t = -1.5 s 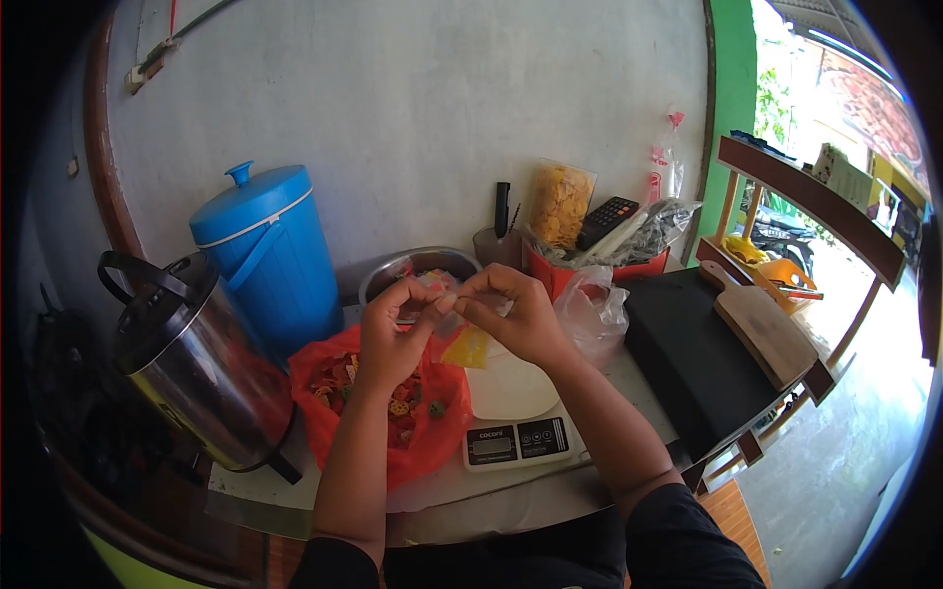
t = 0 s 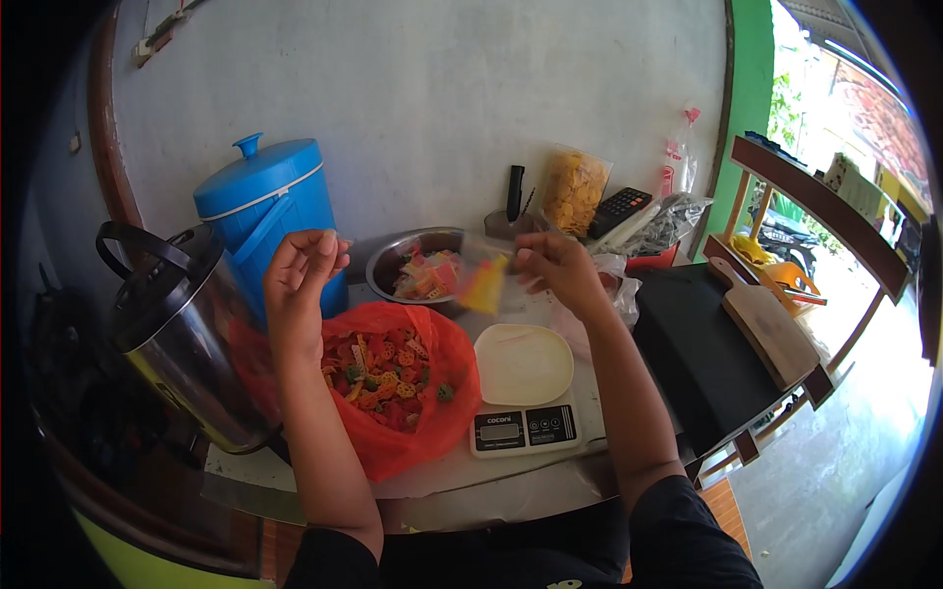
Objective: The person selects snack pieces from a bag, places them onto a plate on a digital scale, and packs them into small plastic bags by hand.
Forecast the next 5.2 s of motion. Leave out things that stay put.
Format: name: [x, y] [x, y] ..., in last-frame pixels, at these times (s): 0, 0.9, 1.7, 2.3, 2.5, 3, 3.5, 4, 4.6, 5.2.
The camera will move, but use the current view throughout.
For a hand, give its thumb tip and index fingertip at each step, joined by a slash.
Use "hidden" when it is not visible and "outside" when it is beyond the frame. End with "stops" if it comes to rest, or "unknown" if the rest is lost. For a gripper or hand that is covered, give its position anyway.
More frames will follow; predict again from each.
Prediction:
small clear bag of snacks: [483, 275] [423, 279] stops
small clear plastic bag: hidden [509, 288] [466, 291] [458, 306] [461, 312] [407, 303] [314, 292] [300, 294] [341, 298] [356, 288]
yellow snack stick: hidden hidden hidden hidden hidden hidden hidden hidden [413, 319] [512, 333]
left hand: [329, 237]/[333, 238] [378, 250]/[378, 246] [444, 277]/[443, 275] [441, 279]/[426, 274] [442, 286]/[438, 266] [405, 282]/[392, 268] [314, 274]/[292, 249] [304, 278]/[283, 255] [349, 282]/[321, 254] [359, 269]/[337, 249]
right hand: [516, 266]/[515, 259] [517, 284]/[514, 279] [489, 276]/[487, 268] [485, 278]/[485, 269] [486, 279]/[485, 266] [468, 283]/[464, 273] [433, 369]/[419, 348] [372, 371]/[348, 354] [412, 307]/[405, 290] [511, 314]/[509, 298]

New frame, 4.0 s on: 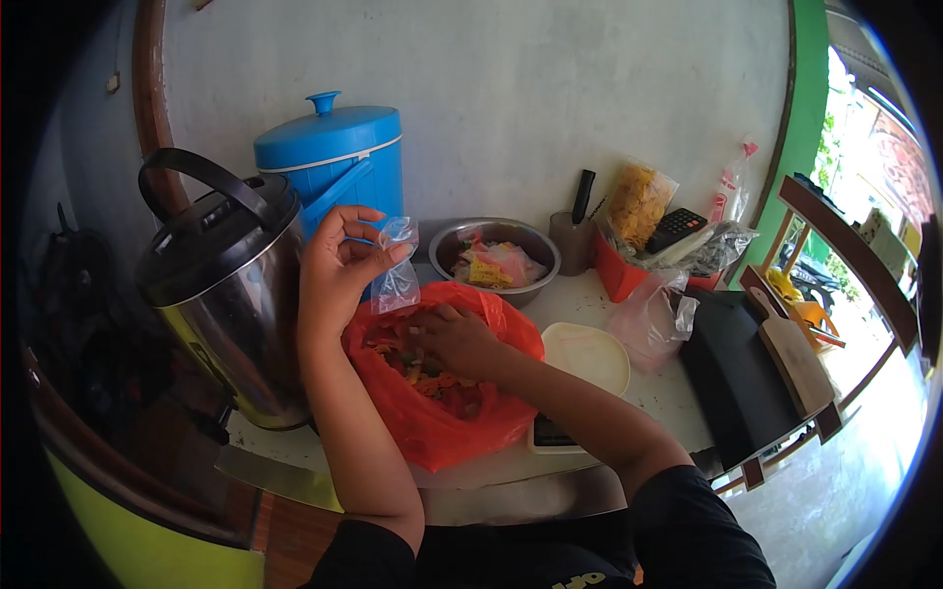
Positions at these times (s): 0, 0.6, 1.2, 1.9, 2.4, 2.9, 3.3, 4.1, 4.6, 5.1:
small clear plastic bag: [395, 267] [437, 277] [460, 268] [388, 271] [388, 262] [398, 257] [397, 255] [393, 257] [382, 258] [472, 274]
yellow snack stick: hidden [495, 307] [583, 333] [591, 358] stops
green snack stick: hidden hidden hidden hidden hidden hidden [541, 336] [584, 373] stops
left hand: [405, 249]/[379, 220] [450, 261]/[420, 227] [467, 249]/[443, 224] [398, 249]/[377, 224] [394, 239]/[375, 220] [404, 232]/[383, 212] [401, 232]/[380, 213] [397, 231]/[376, 213] [388, 234]/[367, 217] [486, 255]/[469, 233]
right hand: [433, 355]/[410, 335] [504, 296]/[495, 278] [590, 315]/[588, 299] [466, 360]/[453, 349] [588, 311]/[583, 306] [446, 391]/[426, 380] [546, 336]/[534, 319] [551, 342]/[539, 329] [431, 383]/[413, 370] [579, 333]/[568, 326]

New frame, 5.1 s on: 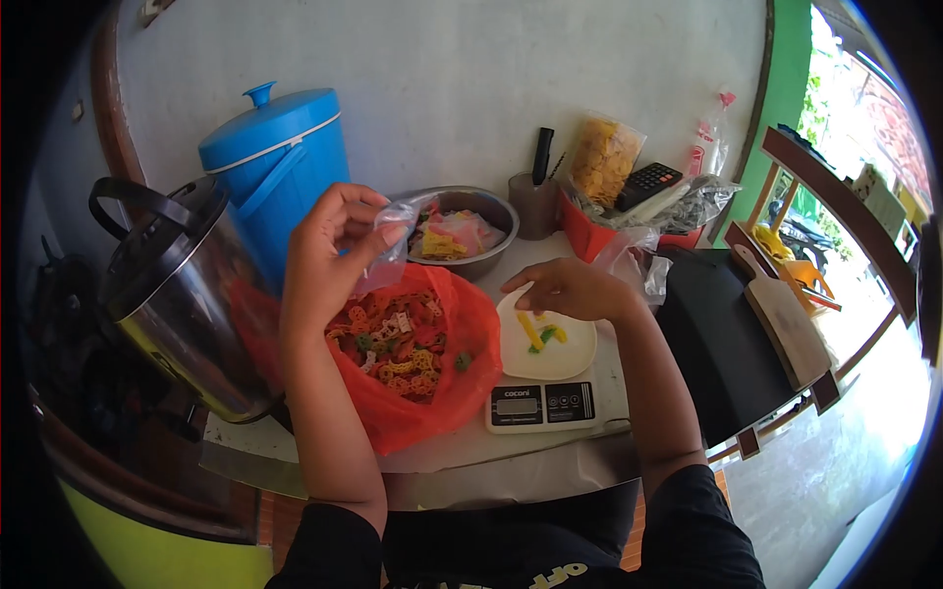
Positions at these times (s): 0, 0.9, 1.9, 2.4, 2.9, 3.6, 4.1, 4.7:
small clear plastic bag: [386, 250] [487, 281] [495, 294] [490, 284] [488, 275] [487, 278] [486, 265] [486, 256]
yellow snack stick: [554, 328] [554, 328] [554, 328] [554, 328] [551, 300] [541, 237] [481, 283] [485, 271]
yellow snack stick: [529, 330] [557, 339] [557, 339] [557, 339] [557, 339] [557, 339] [557, 339] [553, 291]
white snack stick: hidden [548, 256] [520, 265] [491, 290] [487, 275] [483, 279] hidden hidden
left hand: [398, 228]/[380, 207] [504, 268]/[488, 242] [503, 265]/[499, 259] [501, 252]/[498, 249] [491, 241]/[480, 237] [497, 248]/[490, 233] [488, 238]/[485, 231] [484, 236]/[476, 219]
right hand: [528, 303]/[517, 296] [574, 262]/[568, 253] [544, 273]/[543, 259] [536, 285]/[523, 272] [542, 330]/[536, 312] [557, 227]/[554, 210] [530, 261]/[522, 252] [535, 283]/[524, 263]

